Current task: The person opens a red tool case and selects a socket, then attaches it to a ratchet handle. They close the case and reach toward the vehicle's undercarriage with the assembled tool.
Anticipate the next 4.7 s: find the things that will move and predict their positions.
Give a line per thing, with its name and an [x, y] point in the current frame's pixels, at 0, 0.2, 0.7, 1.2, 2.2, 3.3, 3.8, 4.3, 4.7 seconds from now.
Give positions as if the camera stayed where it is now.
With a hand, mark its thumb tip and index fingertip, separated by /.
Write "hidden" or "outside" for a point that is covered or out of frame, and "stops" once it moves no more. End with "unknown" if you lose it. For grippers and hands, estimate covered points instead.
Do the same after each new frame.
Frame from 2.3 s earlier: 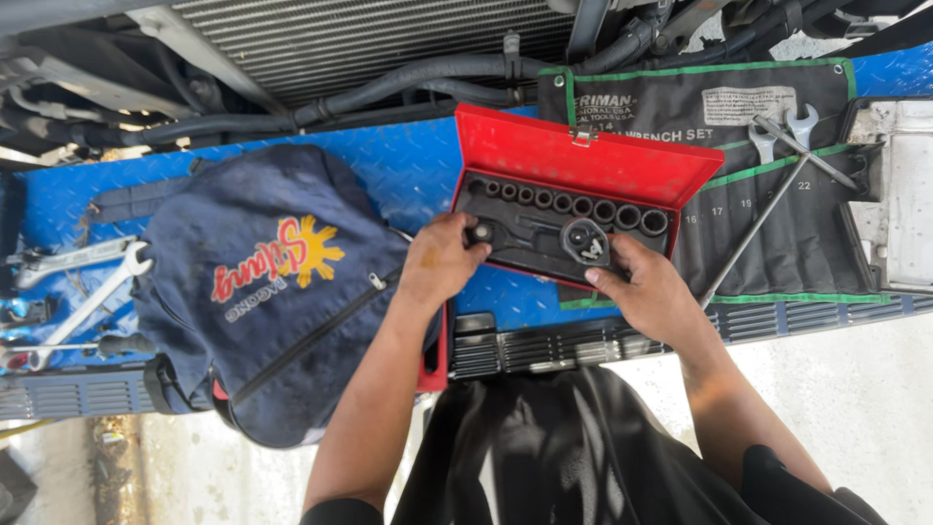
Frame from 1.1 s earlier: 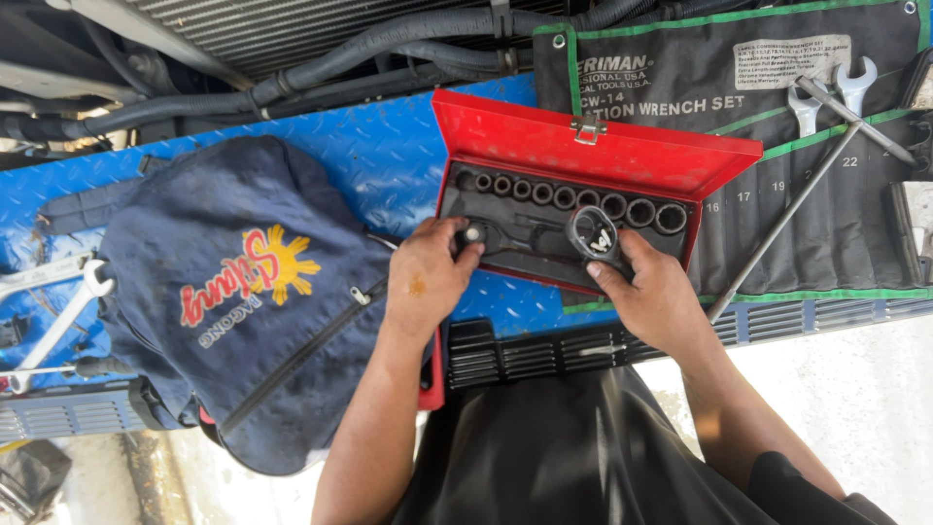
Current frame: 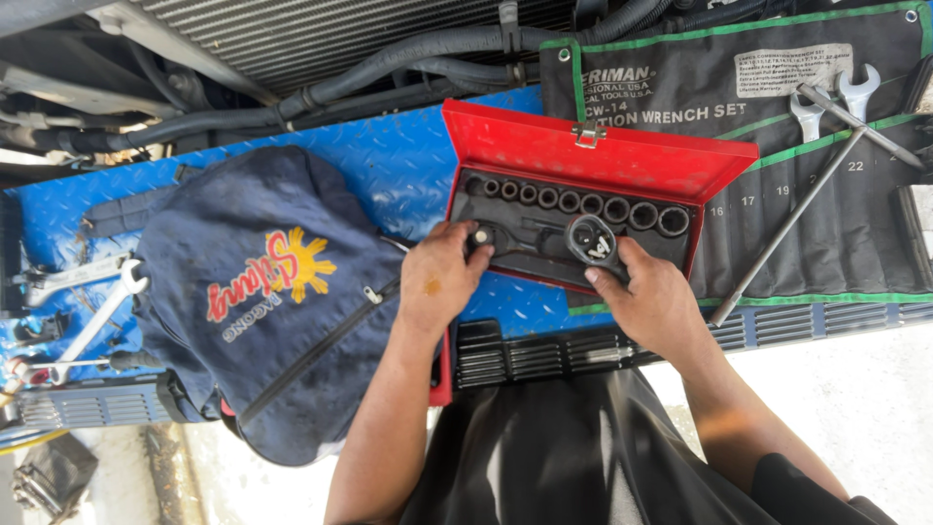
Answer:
small black socket: [478, 238] [478, 238] [481, 236] [470, 237] [414, 210] hidden [404, 237] stops
left hand: [488, 247]/[473, 227] [488, 248]/[473, 228] [488, 248]/[467, 233] [484, 251]/[467, 225] [427, 224]/[421, 198] [492, 253]/[485, 228] [499, 236]/[490, 230] [490, 242]/[480, 220] [488, 244]/[476, 214]

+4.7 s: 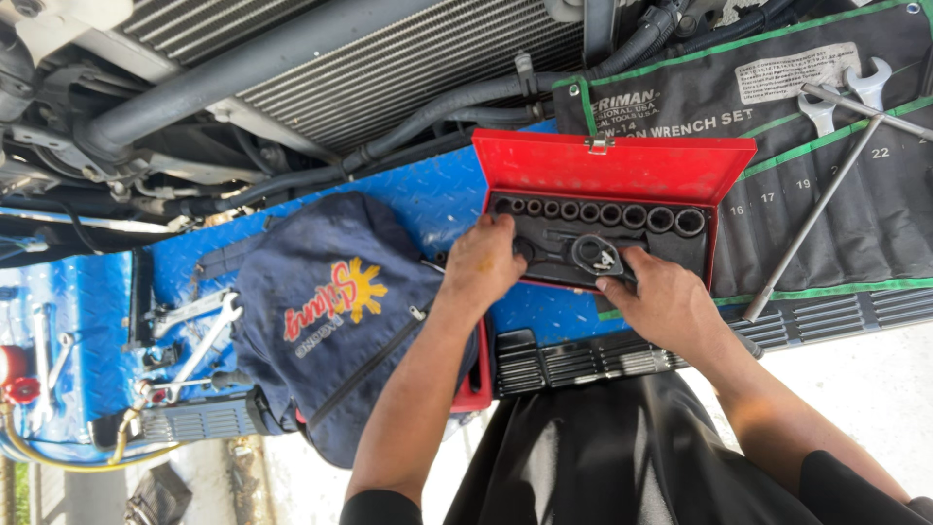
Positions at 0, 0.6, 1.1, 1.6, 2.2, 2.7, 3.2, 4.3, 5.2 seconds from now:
dark socket adapter: [519, 248] [528, 232] [584, 248] [588, 251] hidden hidden [595, 252] hidden hidden
left hand: [518, 258]/[505, 232] [533, 246]/[529, 220] [590, 264]/[589, 235] [587, 265]/[586, 244] [591, 262]/[592, 243] [591, 261]/[591, 249] [597, 270]/[597, 245] [510, 238]/[512, 225] [502, 277]/[506, 261]

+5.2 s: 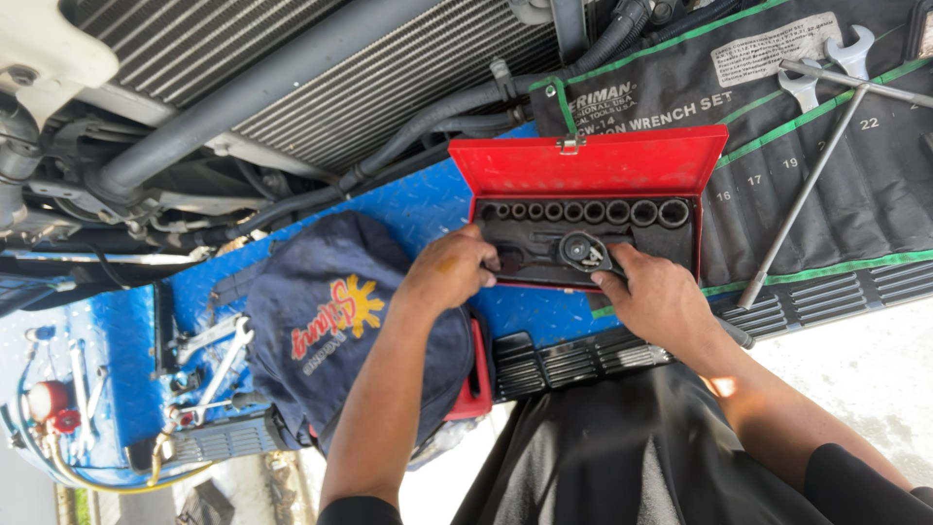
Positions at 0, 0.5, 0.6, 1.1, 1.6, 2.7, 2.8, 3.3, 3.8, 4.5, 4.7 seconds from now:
ratchet handle: [615, 271] [616, 271] [616, 271] [617, 272] [617, 272] [618, 271] [617, 271] [631, 273] [617, 290] [575, 310] [526, 302]
dark socket adapter: hidden hidden hidden [545, 279] [574, 252] [576, 250] [577, 253] [576, 258] hidden hidden hidden
left hand: [491, 283]/[494, 267] [501, 281]/[503, 263] [501, 280]/[504, 262] [535, 273]/[542, 261] [579, 241]/[586, 229] [584, 265]/[587, 231] [585, 268]/[590, 232] [583, 281]/[579, 246] [564, 287]/[548, 257] [534, 270]/[530, 256] [480, 274]/[471, 265]
right hand: [599, 275]/[611, 251] [600, 274]/[612, 250] [600, 275]/[612, 251] [599, 274]/[611, 249] [596, 276]/[611, 256] [593, 279]/[608, 250] [594, 275]/[608, 246] [609, 273]/[615, 241] [586, 296]/[586, 270] [569, 302]/[572, 265] [679, 222]/[684, 208]

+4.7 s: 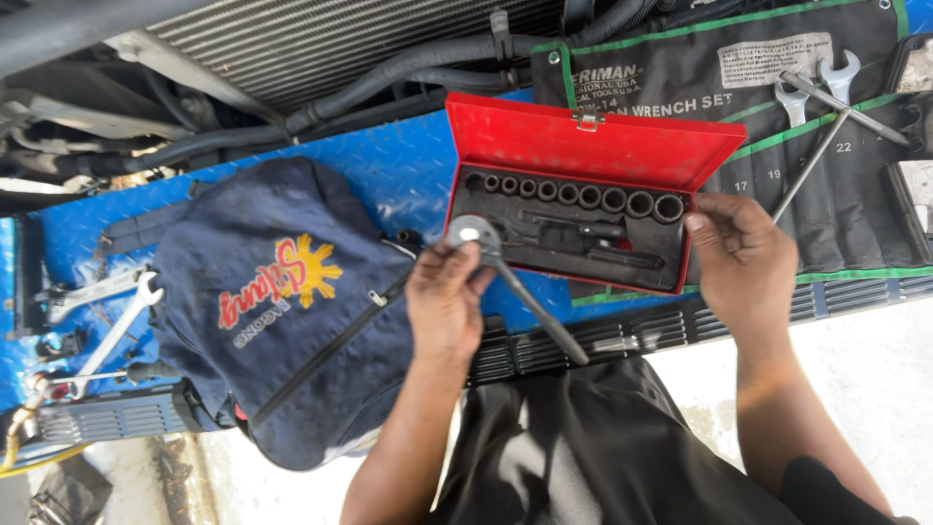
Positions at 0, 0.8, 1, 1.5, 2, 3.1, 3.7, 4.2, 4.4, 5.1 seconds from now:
ratchet handle: [513, 286] [473, 287] [476, 290] [476, 292] [474, 304] [481, 305] [479, 308] [487, 300] [466, 308] [366, 469]
red plastic bit case: [444, 373] [444, 373] [444, 373] [444, 373] [444, 373] [444, 373] [444, 373] [444, 373] [444, 373] [421, 376]
left hand: [467, 250]/[456, 238] [447, 253]/[440, 240] [453, 251]/[445, 230] [463, 252]/[455, 223] [457, 251]/[454, 229] [427, 236]/[446, 240] [431, 237]/[453, 243] [461, 249]/[456, 232] [424, 255]/[413, 241] [289, 432]/[304, 412]
right hand: [685, 219]/[690, 205] [575, 239]/[568, 235] [525, 232]/[528, 224] [459, 255]/[458, 247] [516, 229]/[532, 226] [476, 270]/[479, 258] [452, 267]/[462, 256] [497, 266]/[509, 263] [491, 281]/[501, 275] [439, 427]/[392, 383]

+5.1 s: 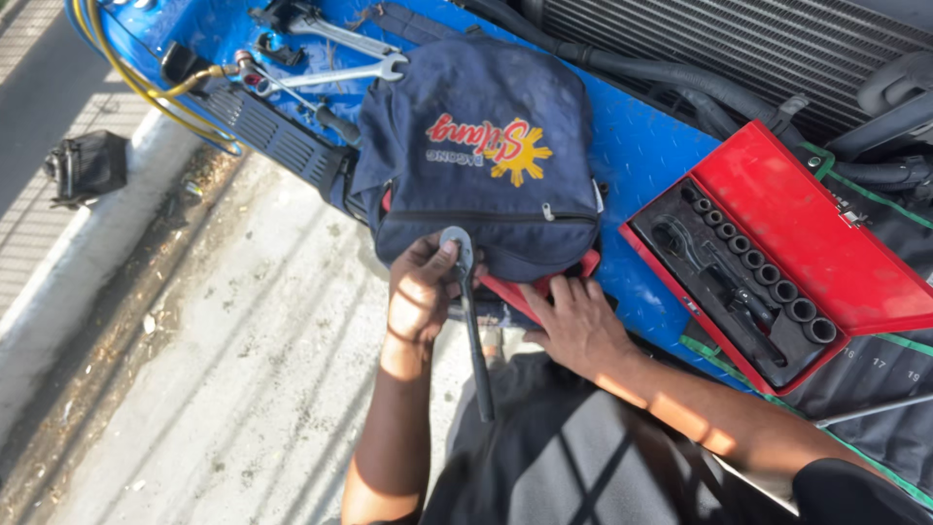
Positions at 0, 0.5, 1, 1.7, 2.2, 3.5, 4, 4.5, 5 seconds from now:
ratchet handle: [471, 314] [449, 271] [363, 242] [391, 228] [410, 259] [401, 142] [404, 155] [395, 153] [394, 153]
red plastic bit case: [535, 292] [567, 323] [636, 314] [497, 184] [520, 180] [509, 176] [517, 187] [473, 131] [497, 123]
left hand: [450, 241]/[460, 239] [438, 198]/[448, 197] [348, 172]/[365, 173] [380, 168]/[387, 158] [413, 191]/[423, 181] [420, 85]/[433, 96] [422, 94]/[434, 103] [406, 97]/[416, 102] [404, 94]/[412, 98]
right hand: [526, 335]/[527, 276] [579, 413]/[567, 380] [618, 287]/[690, 257] [545, 281]/[559, 262] [564, 260]/[559, 247] [468, 211]/[467, 221] [463, 213]/[450, 241] [460, 103]/[487, 112] [525, 109]/[547, 89]

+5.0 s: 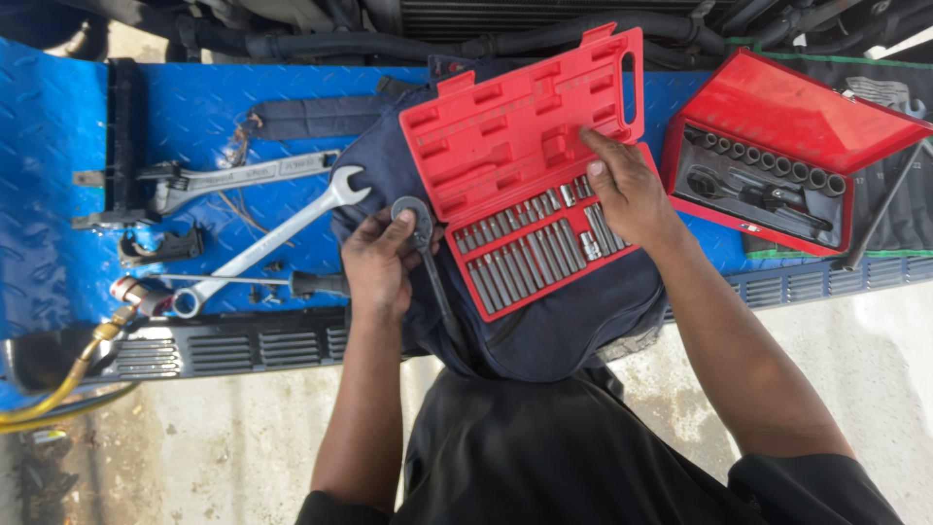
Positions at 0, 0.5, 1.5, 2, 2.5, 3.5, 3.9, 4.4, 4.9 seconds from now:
ratchet handle: [434, 277] [513, 314] [612, 336] [621, 331] [648, 302] [615, 308] [617, 314] stops
left hand: [406, 210]/[408, 207] [489, 262]/[483, 248] [629, 295]/[622, 290] [638, 296]/[631, 290] [672, 236]/[660, 221] [560, 298]/[567, 280] [567, 296]/[569, 279] stops
right hand: [581, 159]/[577, 124] [614, 236]/[607, 217] [687, 259]/[670, 259] [647, 290]/[636, 283] [723, 235]/[697, 219] [641, 323]/[643, 329] [673, 228]/[668, 210] [617, 239]/[603, 204] [612, 228]/[616, 206]

